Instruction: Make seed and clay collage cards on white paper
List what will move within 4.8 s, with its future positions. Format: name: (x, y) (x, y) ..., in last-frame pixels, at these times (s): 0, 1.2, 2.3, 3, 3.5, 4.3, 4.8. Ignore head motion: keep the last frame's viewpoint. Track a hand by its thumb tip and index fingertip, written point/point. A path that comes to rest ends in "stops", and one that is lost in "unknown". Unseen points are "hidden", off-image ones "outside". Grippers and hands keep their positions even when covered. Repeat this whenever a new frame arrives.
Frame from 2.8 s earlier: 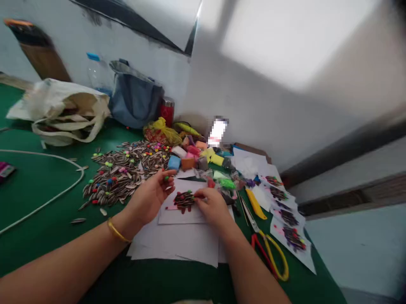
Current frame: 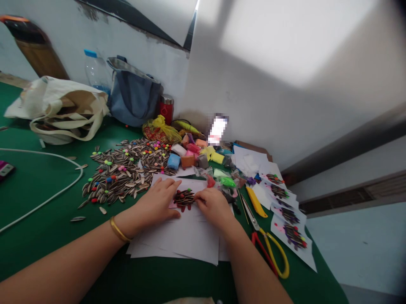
small green clay ball: hidden hidden hidden (211, 185) (188, 197) (163, 209) (160, 206)
left hand: (179, 214)/(183, 183) (178, 213)/(181, 182) (178, 213)/(182, 183) (181, 211)/(183, 182) (187, 199)/(185, 203) (170, 177)/(174, 181) (166, 173)/(167, 176)
right hand: (197, 200)/(194, 200) (196, 200)/(193, 200) (211, 193)/(209, 192) (212, 184)/(212, 185) (189, 198)/(188, 198) (169, 217)/(159, 207) (153, 244)/(148, 213)

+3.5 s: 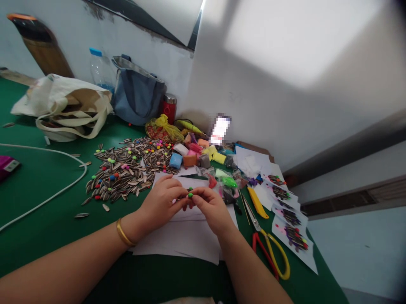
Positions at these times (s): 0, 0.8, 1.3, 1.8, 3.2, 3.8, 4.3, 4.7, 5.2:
small green clay ball: (190, 196) (166, 207) (163, 204) (160, 201) (204, 188) (200, 196) (197, 194) (193, 190) (192, 190)
left hand: (189, 198)/(187, 202) (173, 176)/(176, 180) (168, 172)/(170, 175) (172, 175)/(172, 177) (168, 171)/(168, 175) (168, 172)/(168, 175) stops
right hand: (192, 197)/(191, 197) (171, 215)/(162, 205) (156, 242)/(151, 211) (166, 228)/(159, 205) (205, 190)/(204, 186) (202, 199)/(199, 196) (200, 194)/(196, 193) (197, 192)/(194, 191) (197, 192)/(193, 191)

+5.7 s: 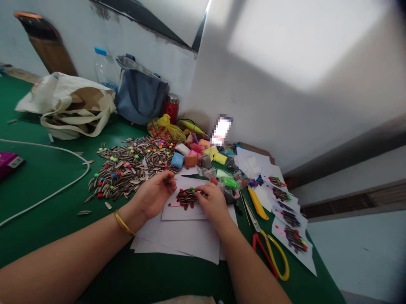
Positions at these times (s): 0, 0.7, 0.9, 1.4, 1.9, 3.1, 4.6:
small green clay ball: hidden hidden hidden (189, 196) (165, 209) hidden (192, 202)
left hand: (170, 174)/(171, 175) (179, 177)/(183, 184) (190, 190)/(190, 200) (192, 192)/(199, 192) (180, 181)/(185, 178) (180, 180)/(181, 180) (170, 173)/(174, 175)
right hand: (197, 193)/(193, 190) (199, 193)/(193, 189) (198, 198)/(192, 191) (191, 198)/(190, 197) (170, 215)/(163, 209) (169, 214)/(159, 210) (194, 204)/(192, 202)

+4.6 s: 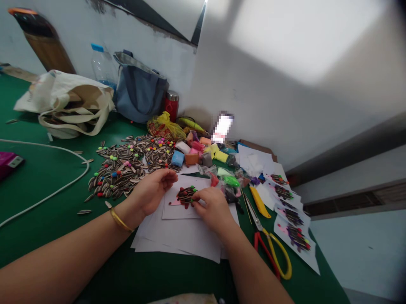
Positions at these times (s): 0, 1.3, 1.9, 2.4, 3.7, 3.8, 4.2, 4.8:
striped sunflower seed: hidden (198, 192) (207, 188) (199, 194) (205, 191) (204, 191) (205, 194) (201, 196)
left hand: (170, 172)/(174, 173) (184, 181)/(188, 189) (189, 183)/(192, 194) (185, 187)/(183, 188) (186, 201)/(186, 201) stops
right hand: (195, 203)/(192, 200) (200, 195)/(194, 191) (208, 189)/(207, 187) (201, 194)/(197, 194) (206, 192)/(203, 191) (205, 193)/(202, 192) (206, 194)/(203, 194) (204, 197)/(201, 197)

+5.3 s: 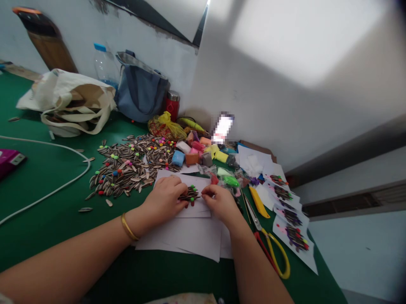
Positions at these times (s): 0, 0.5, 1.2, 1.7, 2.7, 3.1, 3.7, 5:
left hand: (185, 201)/(184, 197) (186, 199)/(183, 195) (185, 199)/(183, 195) (186, 199)/(183, 195) (185, 209)/(188, 182) (184, 209)/(188, 182) (184, 206)/(186, 183) (184, 197)/(183, 199)
right hand: (204, 195)/(201, 195) (199, 194)/(196, 195) (202, 192)/(201, 195) (201, 192)/(201, 196) (204, 193)/(201, 200) (201, 194)/(199, 195) (204, 196)/(201, 195) (191, 197)/(189, 197)

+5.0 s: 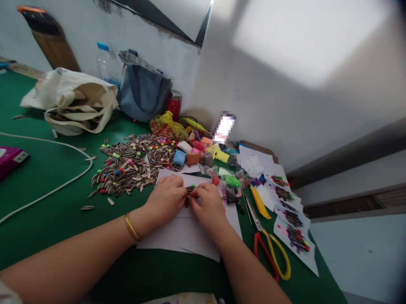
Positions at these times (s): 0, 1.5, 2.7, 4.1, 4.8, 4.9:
left hand: (185, 196)/(184, 198) (177, 188)/(176, 188) (183, 201)/(180, 204) (184, 198)/(185, 200) (173, 205)/(175, 192) (173, 205)/(176, 192)
right hand: (192, 197)/(190, 197) (186, 208)/(190, 207) (187, 202)/(190, 206) (193, 197)/(191, 198) (187, 200)/(186, 200) (187, 200)/(186, 200)

